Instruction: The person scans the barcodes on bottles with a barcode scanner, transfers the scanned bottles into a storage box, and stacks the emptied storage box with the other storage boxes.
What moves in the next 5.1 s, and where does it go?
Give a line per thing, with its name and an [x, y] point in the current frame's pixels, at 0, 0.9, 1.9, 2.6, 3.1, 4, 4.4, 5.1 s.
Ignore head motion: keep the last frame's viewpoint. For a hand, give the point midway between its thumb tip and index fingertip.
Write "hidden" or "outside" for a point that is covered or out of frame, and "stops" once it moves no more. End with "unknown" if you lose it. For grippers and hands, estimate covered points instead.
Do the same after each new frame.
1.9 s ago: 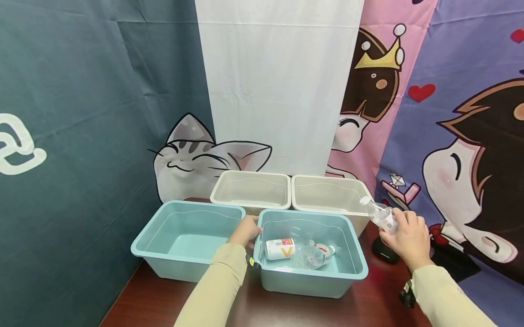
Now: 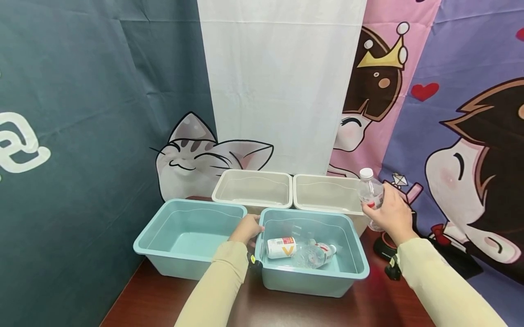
clear water bottle with red and white label: [372, 197] [362, 188] [347, 193] [333, 193] [325, 193] [304, 192] [287, 191] [277, 200]
right hand: [374, 198] [366, 183] [356, 187] [343, 190] [336, 194] [315, 195] [309, 195] [309, 196]

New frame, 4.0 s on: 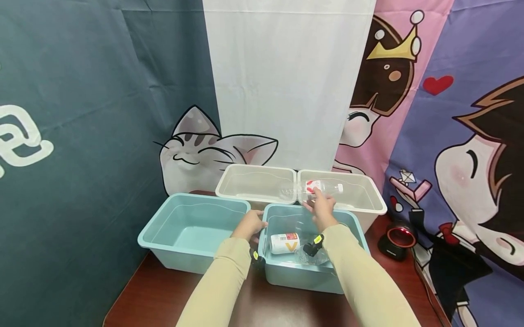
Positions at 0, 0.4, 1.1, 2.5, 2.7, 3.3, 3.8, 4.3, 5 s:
clear water bottle with red and white label: [309, 189] [291, 188] [282, 197] [280, 196] [278, 196] [271, 196] [274, 197] hidden hidden
right hand: [320, 191] [314, 192] [314, 193] [291, 192] [289, 193] [284, 191] [288, 184] [297, 181] [307, 182]

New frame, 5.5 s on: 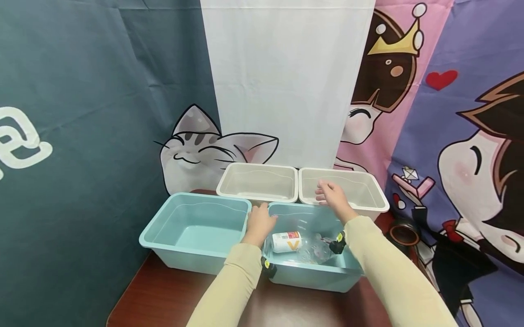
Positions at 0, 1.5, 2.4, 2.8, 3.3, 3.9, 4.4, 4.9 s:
clear water bottle with red and white label: [318, 250] [321, 254] [321, 250] [317, 246] [313, 237] [317, 229] [318, 224] [316, 217]
left hand: [272, 213] [312, 249] [310, 253] [304, 249] [301, 241] [303, 233] [301, 229] [298, 226]
right hand: [319, 184] [336, 200] [333, 202] [331, 201] [329, 199] [334, 191] [345, 187] [345, 192]

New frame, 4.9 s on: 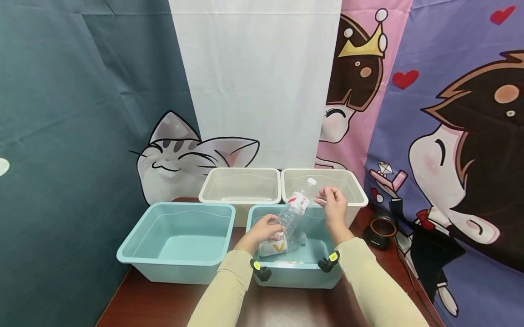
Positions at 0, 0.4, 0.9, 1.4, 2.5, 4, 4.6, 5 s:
right hand: [325, 189] [310, 196] [302, 201] [302, 203] [302, 202] [301, 205] [304, 202] [303, 201]

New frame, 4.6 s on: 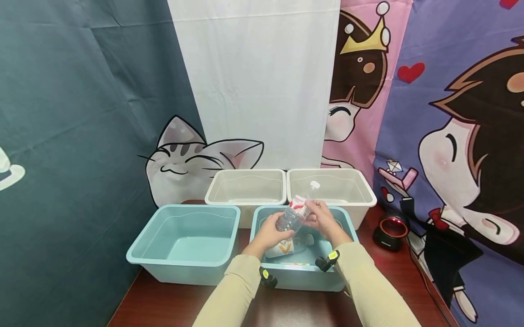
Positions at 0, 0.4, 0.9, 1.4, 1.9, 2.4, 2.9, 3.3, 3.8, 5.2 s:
clear water bottle with red and white label: [296, 211] [294, 210] [297, 212] [297, 212] [297, 214] [296, 212] [297, 213] [297, 214] [299, 215] [315, 208]
left hand: [289, 224] [288, 222] [290, 224] [288, 218] [289, 223] [288, 222] [289, 223] [290, 225] [291, 225] [266, 210]
right hand: [308, 202] [307, 201] [306, 202] [307, 203] [305, 207] [304, 204] [304, 201] [304, 202] [305, 201] [322, 192]

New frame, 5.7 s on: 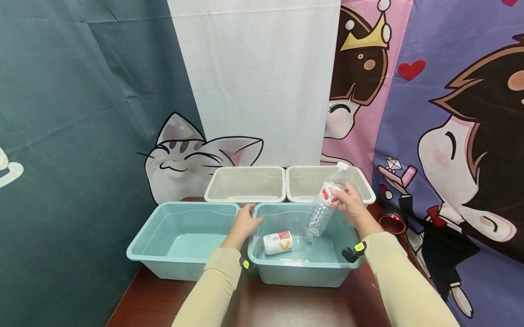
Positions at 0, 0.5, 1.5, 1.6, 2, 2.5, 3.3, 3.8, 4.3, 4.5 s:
clear water bottle with red and white label: [326, 201] [342, 198] [375, 202] [377, 203] [384, 206] [388, 214] [392, 222] [396, 220] stops
right hand: [334, 186] [350, 184] [382, 189] [384, 190] [393, 194] [396, 199] [402, 216] [410, 218] stops

